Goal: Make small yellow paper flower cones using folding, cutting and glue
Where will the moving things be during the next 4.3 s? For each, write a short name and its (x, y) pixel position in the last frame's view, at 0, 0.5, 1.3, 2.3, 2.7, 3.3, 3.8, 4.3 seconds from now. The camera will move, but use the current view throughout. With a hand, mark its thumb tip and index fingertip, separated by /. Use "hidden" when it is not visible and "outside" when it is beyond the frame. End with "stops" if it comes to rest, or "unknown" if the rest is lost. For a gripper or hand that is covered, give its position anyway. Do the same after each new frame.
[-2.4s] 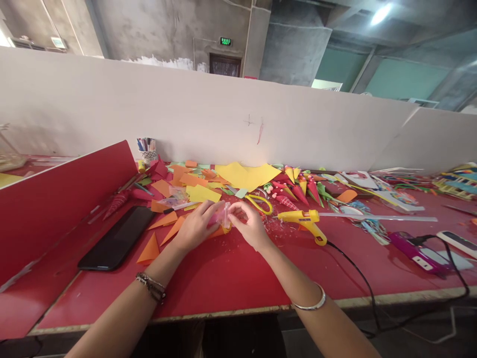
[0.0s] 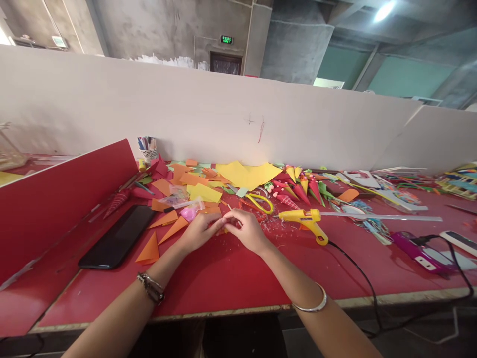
orange paper cone with yellow and pink top: (223, 230) (223, 230) (223, 230) (223, 230) (223, 230) (223, 230) (219, 229) (217, 214)
left hand: (225, 220)/(220, 233) (214, 204)/(215, 204) (215, 207)/(216, 206) (206, 200)/(205, 214) (212, 203)/(215, 201) (208, 205)/(213, 199) (219, 237)/(217, 228) (221, 223)/(221, 212)
right hand: (225, 223)/(221, 223) (236, 208)/(230, 206) (236, 207)/(231, 214) (234, 211)/(233, 217) (237, 207)/(231, 209) stops

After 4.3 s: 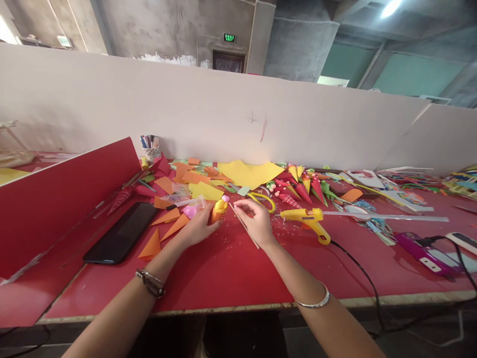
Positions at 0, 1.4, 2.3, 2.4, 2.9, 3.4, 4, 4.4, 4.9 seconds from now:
left hand: (223, 221)/(223, 210) (224, 214)/(229, 215) (224, 213)/(228, 214) (224, 214)/(225, 215) (220, 209)/(220, 211) (221, 209)/(220, 212) (224, 210)/(223, 209) (225, 214)/(225, 206) (226, 215)/(225, 208)
right hand: (237, 207)/(234, 206) (228, 219)/(222, 212) (234, 209)/(233, 211) (234, 209)/(234, 211) (234, 209)/(238, 212) (234, 209)/(231, 206) (239, 205)/(239, 203) (239, 205)/(236, 202) (238, 207)/(235, 207)

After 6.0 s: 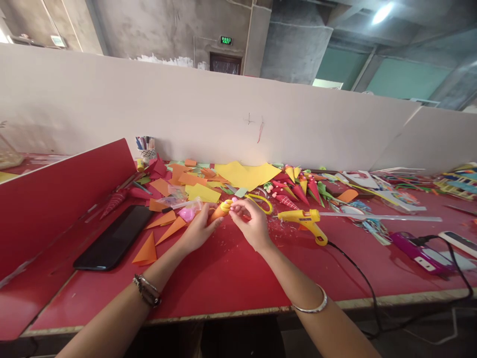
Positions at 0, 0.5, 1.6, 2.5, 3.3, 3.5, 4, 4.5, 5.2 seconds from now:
left hand: (223, 218)/(222, 209) (222, 217)/(221, 211) (223, 218)/(223, 214) (223, 218)/(223, 214) (222, 218)/(223, 213) (222, 217)/(222, 215) (223, 219)/(220, 217) (225, 224)/(219, 220) (224, 223)/(219, 213)
right hand: (234, 212)/(231, 210) (235, 209)/(233, 207) (236, 210)/(226, 203) (238, 211)/(226, 202) (237, 210)/(226, 201) (237, 211)/(226, 201) (235, 210)/(231, 204) (234, 210)/(231, 211) (234, 211)/(232, 210)

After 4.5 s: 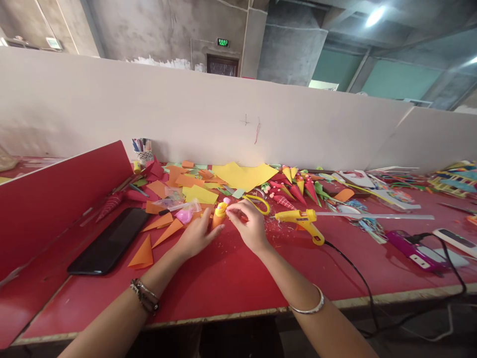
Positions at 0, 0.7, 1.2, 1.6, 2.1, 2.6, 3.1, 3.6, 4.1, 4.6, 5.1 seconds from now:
left hand: (222, 225)/(217, 222) (221, 224)/(217, 215) (222, 227)/(221, 217) (222, 226)/(221, 216) (222, 226)/(220, 216) (222, 225)/(219, 216) (220, 224)/(215, 217) (221, 226)/(220, 215) (221, 224)/(219, 217) (219, 218)/(216, 224) (219, 220)/(214, 234)

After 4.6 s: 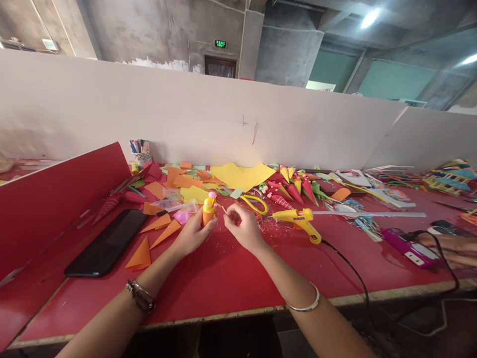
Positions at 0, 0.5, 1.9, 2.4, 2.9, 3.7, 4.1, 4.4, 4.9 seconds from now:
orange paper cone with yellow and pink top: (208, 212) (214, 212) (221, 214) (221, 215) (222, 216) (214, 224) (215, 221) (216, 215) (218, 214)
left hand: (216, 218)/(214, 224) (217, 221)/(212, 235) (225, 238)/(220, 245) (226, 242)/(220, 255) (228, 244)/(223, 256) (203, 218)/(205, 215) (203, 215)/(204, 214) (203, 214)/(206, 212) (204, 212)/(204, 205)
right hand: (226, 218)/(228, 221) (224, 216)/(221, 216) (220, 221)/(216, 218) (221, 218)/(217, 219) (220, 221)/(214, 223) (217, 232)/(218, 226) (220, 229)/(223, 225) (225, 223)/(223, 214) (228, 221)/(226, 214)

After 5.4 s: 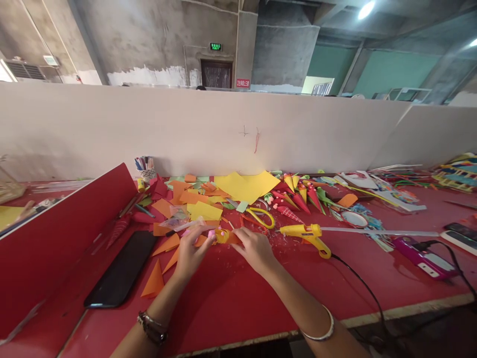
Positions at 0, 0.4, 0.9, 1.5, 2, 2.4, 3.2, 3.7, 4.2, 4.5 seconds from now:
left hand: (215, 234)/(216, 231) (216, 236)/(216, 229) (215, 236)/(217, 228) (217, 229)/(222, 224) (220, 227)/(225, 223) (226, 233)/(231, 222) (226, 233)/(230, 221) (224, 234)/(230, 224) stops
right hand: (233, 243)/(232, 235) (235, 243)/(234, 236) (230, 244)/(230, 242) (226, 256)/(230, 262) (227, 255)/(230, 259) (229, 253)/(230, 259) stops

